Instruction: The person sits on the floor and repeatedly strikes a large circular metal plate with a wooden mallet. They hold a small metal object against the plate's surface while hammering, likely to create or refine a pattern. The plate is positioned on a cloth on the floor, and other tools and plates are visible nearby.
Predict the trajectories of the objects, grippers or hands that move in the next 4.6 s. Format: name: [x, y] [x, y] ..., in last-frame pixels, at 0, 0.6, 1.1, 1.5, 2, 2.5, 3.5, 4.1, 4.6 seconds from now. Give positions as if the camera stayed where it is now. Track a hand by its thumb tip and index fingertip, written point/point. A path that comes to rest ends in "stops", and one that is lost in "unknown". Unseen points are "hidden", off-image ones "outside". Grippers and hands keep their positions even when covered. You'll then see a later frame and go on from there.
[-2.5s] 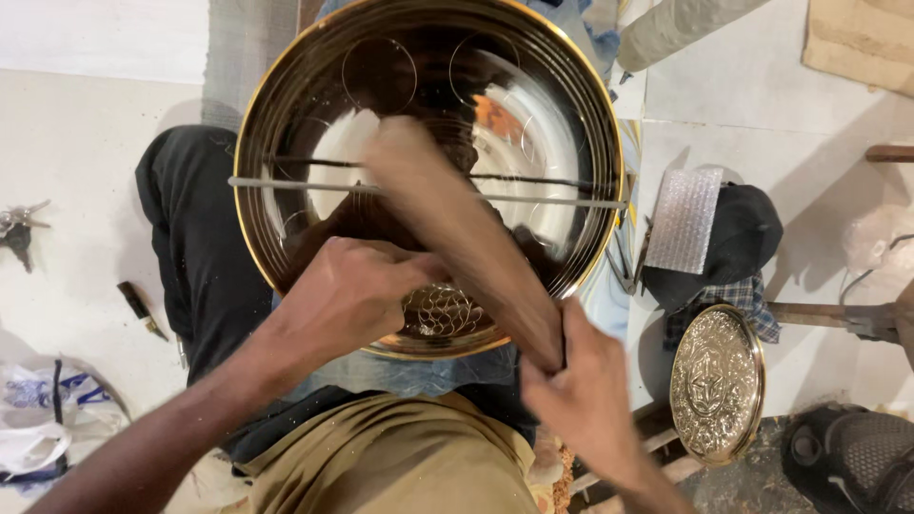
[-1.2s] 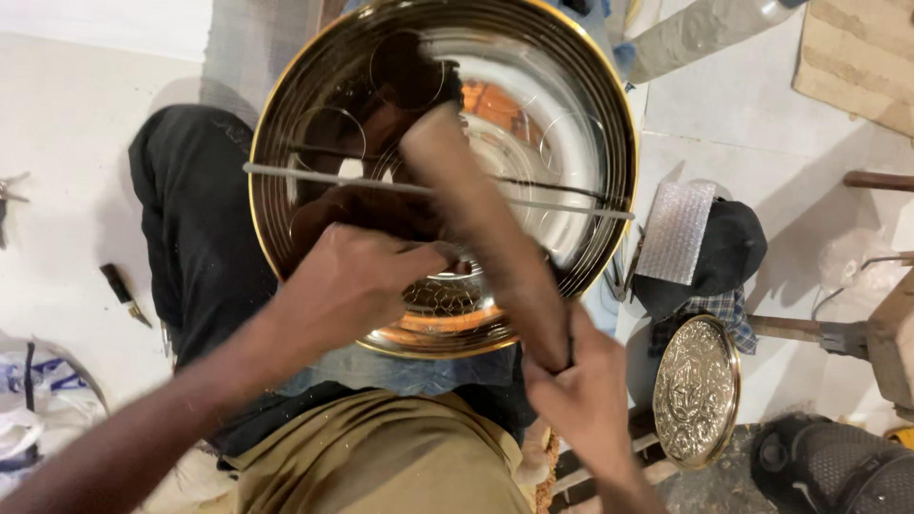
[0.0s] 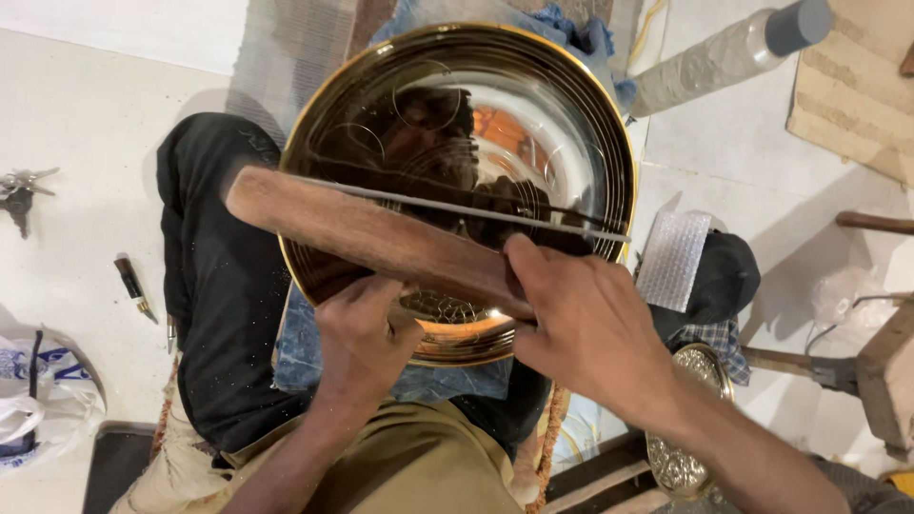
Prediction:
wooden mallet stick: [388, 243] [368, 184] [431, 213] [523, 287] [523, 318] [455, 183] [353, 218] [426, 146] [547, 330]
small metal chisel: hidden [399, 269] [438, 266] [467, 264] [468, 287] [424, 261] [399, 281] [393, 264] [472, 274]
left hand: [397, 304]/[404, 264] [378, 273]/[394, 241] [404, 292]/[426, 253] [409, 266]/[460, 253] [410, 273]/[474, 271] [392, 283]/[421, 243] [392, 289]/[393, 250] [401, 273]/[402, 249] [435, 294]/[478, 253]
right hand: [531, 325]/[533, 276] [528, 301]/[522, 249] [544, 318]/[550, 273] [499, 385]/[521, 368] [505, 395]/[528, 378] [543, 325]/[560, 291] [513, 290]/[503, 212] [488, 302]/[498, 257] [491, 408]/[514, 389]

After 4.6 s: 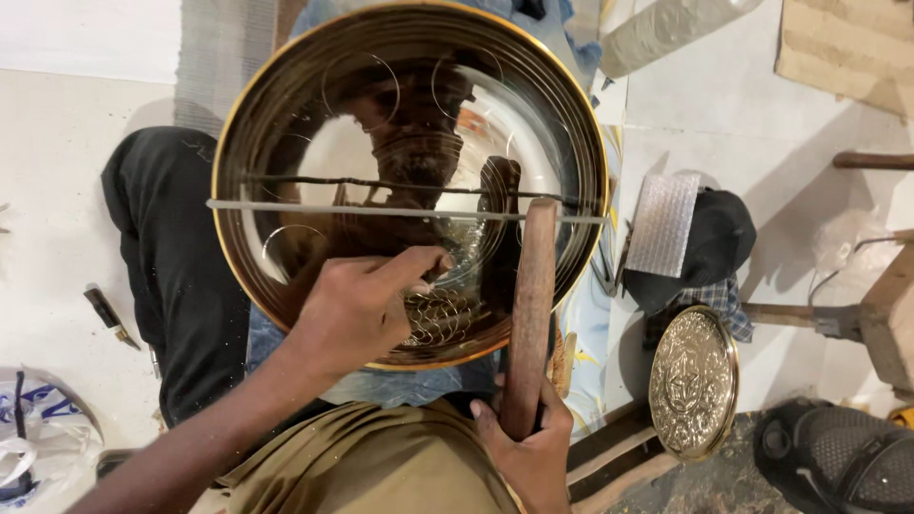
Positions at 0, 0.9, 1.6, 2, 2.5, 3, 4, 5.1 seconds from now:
wooden mallet stick: [530, 317] [522, 279] [596, 335] [528, 317] [491, 287] [479, 268] [480, 322] [551, 365]
small metal chisel: [433, 273] [460, 281] [474, 310] [473, 309] [454, 296] hidden hidden [455, 323]
left hand: [395, 298]/[435, 250] [399, 296]/[453, 268] [399, 288]/[481, 298] [394, 295]/[461, 296] [390, 307]/[450, 291] [392, 306]/[444, 279] [383, 306]/[455, 323] [382, 301]/[458, 319]
right hand: [477, 405]/[500, 382] [483, 371]/[514, 363] [502, 392]/[532, 381] [507, 381]/[529, 362] [510, 372]/[529, 349] [508, 373]/[531, 345] [473, 410]/[493, 392] [484, 401]/[508, 384]

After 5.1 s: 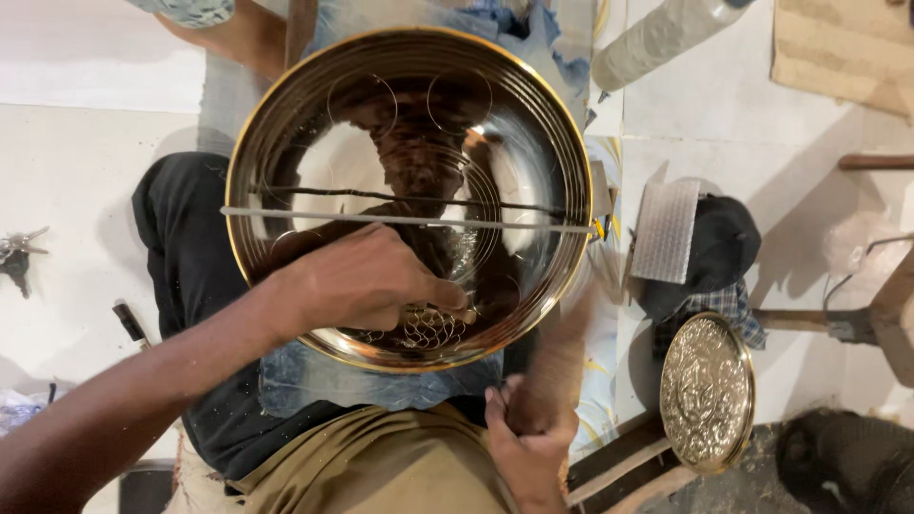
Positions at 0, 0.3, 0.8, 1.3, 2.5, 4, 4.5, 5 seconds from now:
wooden mallet stick: [557, 357] [496, 303] [496, 252] [401, 256] [511, 341] [412, 201] [396, 239] [491, 295]
small metal chisel: [464, 313] [449, 289] [438, 287] hidden [443, 325] [401, 293] [426, 301] [449, 308]
left hand: [398, 294]/[467, 309] [395, 301]/[454, 296] [395, 311]/[437, 283] [389, 322]/[412, 274] [392, 312]/[457, 319] [380, 313]/[394, 274] [390, 313]/[416, 271] [382, 318]/[448, 300]
right hand: [495, 392]/[517, 375] [502, 375]/[522, 355] [523, 352]/[536, 318] [515, 349]/[515, 303] [459, 430]/[487, 404] [462, 332]/[480, 286] [506, 340]/[507, 287] [511, 383]/[530, 352]

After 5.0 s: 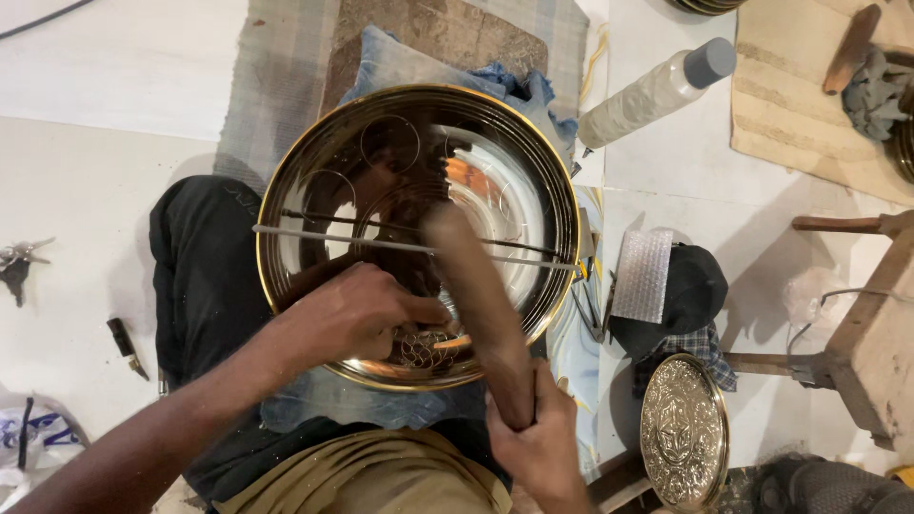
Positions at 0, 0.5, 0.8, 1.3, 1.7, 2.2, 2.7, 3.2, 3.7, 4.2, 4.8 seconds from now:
wooden mallet stick: [483, 314] [498, 325] [577, 303] [609, 250] [549, 287] [518, 277] [498, 280] [491, 331] [490, 383] [520, 321] [439, 281]
small metal chisel: [446, 323] [416, 279] [337, 280] [413, 303] [454, 301] [457, 309] [461, 310] [457, 332] [453, 356] [459, 328] [425, 326]
large shiny brass plate: [418, 237] [418, 237] [418, 237] [393, 230] stops
thin grey cord: [417, 247] [417, 247] [417, 247] [398, 275] [417, 290] stops
left hand: [382, 329]/[444, 315] [385, 288]/[430, 273] [354, 284]/[348, 256] [397, 308]/[423, 291] [415, 313]/[463, 286] [415, 325]/[457, 302] [416, 338]/[459, 303] [426, 344]/[477, 328] [415, 334]/[471, 355] [406, 338]/[462, 322] [407, 344]/[429, 305]
right hand: [500, 398]/[518, 368] [487, 407]/[508, 384] [494, 372]/[533, 347] [519, 333]/[548, 304] [498, 369]/[520, 349] [519, 369]/[543, 343] [534, 382]/[544, 348] [514, 415]/[540, 373] [482, 436]/[505, 426] [521, 405]/[535, 380] [543, 364]/[543, 320]

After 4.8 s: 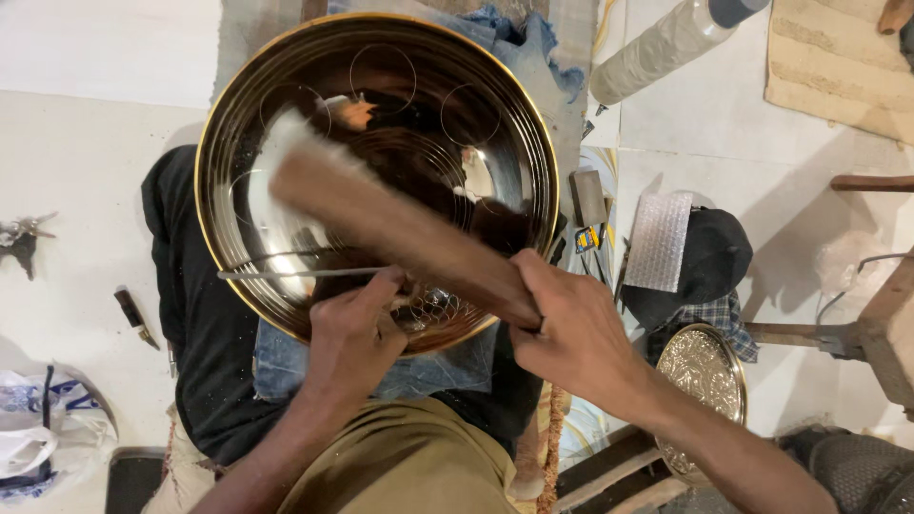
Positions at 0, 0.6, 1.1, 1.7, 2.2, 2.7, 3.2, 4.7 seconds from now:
wooden mallet stick: [410, 243] [609, 203] [635, 199] [634, 177] [658, 332] [478, 241] [476, 210] [464, 289]
small metal chisel: [400, 291] [261, 297] [182, 293] [150, 177] [443, 258] [445, 287] [447, 296] hidden
large shiny brass plate: [377, 184] [377, 184] [366, 220] [396, 211] [405, 189] stops
thin grey cord: [383, 270] [407, 292] [356, 310] [395, 183] [409, 178] stops
left hand: [383, 311]/[403, 269] [281, 323]/[272, 292] [226, 303]/[226, 271] [191, 173]/[161, 147] [422, 276]/[449, 245] [411, 301]/[448, 267] [411, 311]/[446, 275] [402, 321]/[437, 287]
right hand: [522, 331]/[522, 284] [529, 283]/[542, 267] [543, 261]/[560, 251] [548, 214]/[568, 206] [520, 341]/[551, 326] [509, 337]/[529, 310] [530, 330]/[539, 299] [530, 371]/[540, 334]

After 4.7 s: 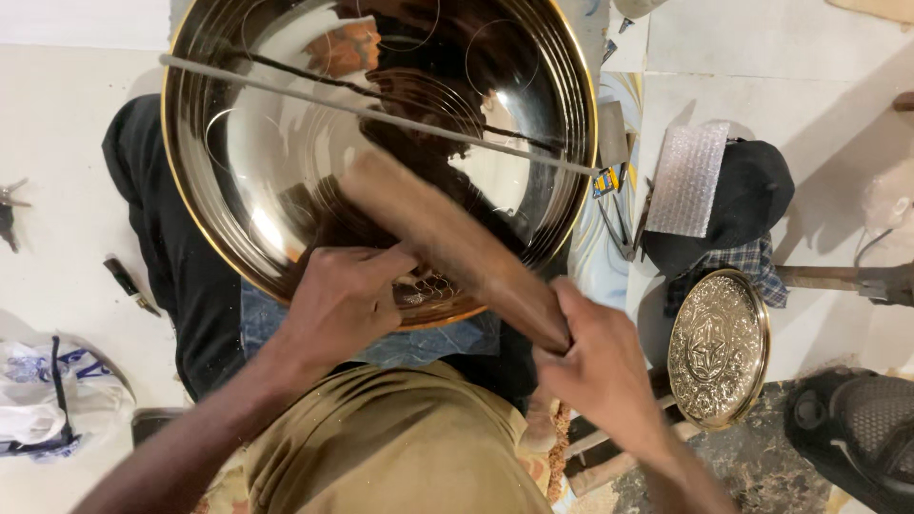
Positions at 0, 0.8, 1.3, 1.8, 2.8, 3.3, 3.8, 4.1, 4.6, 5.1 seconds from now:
wooden mallet stick: [460, 250] [377, 231] [427, 170] [374, 158] [455, 248] [521, 347] [538, 273] [411, 217] [388, 182] [489, 168]
small metal chisel: hidden [372, 280] [400, 252] [412, 264] [428, 295] [438, 314] [440, 279] [419, 275] [378, 267] [429, 264]
left hand: [388, 290]/[426, 250] [362, 273]/[367, 258] [372, 270]/[405, 238] [381, 295]/[404, 249] [402, 294]/[460, 274] [408, 300]/[440, 300] [380, 290]/[437, 274] [370, 298]/[396, 260] [380, 273]/[395, 235] [376, 292]/[421, 249]
right hand: [539, 342]/[550, 299] [524, 296]/[517, 247] [491, 319]/[505, 276] [516, 304]/[525, 265] [509, 354]/[533, 318] [489, 374]/[501, 371] [503, 349]/[518, 329] [506, 321]/[516, 285] [465, 315]/[477, 282] [488, 306]/[512, 290]

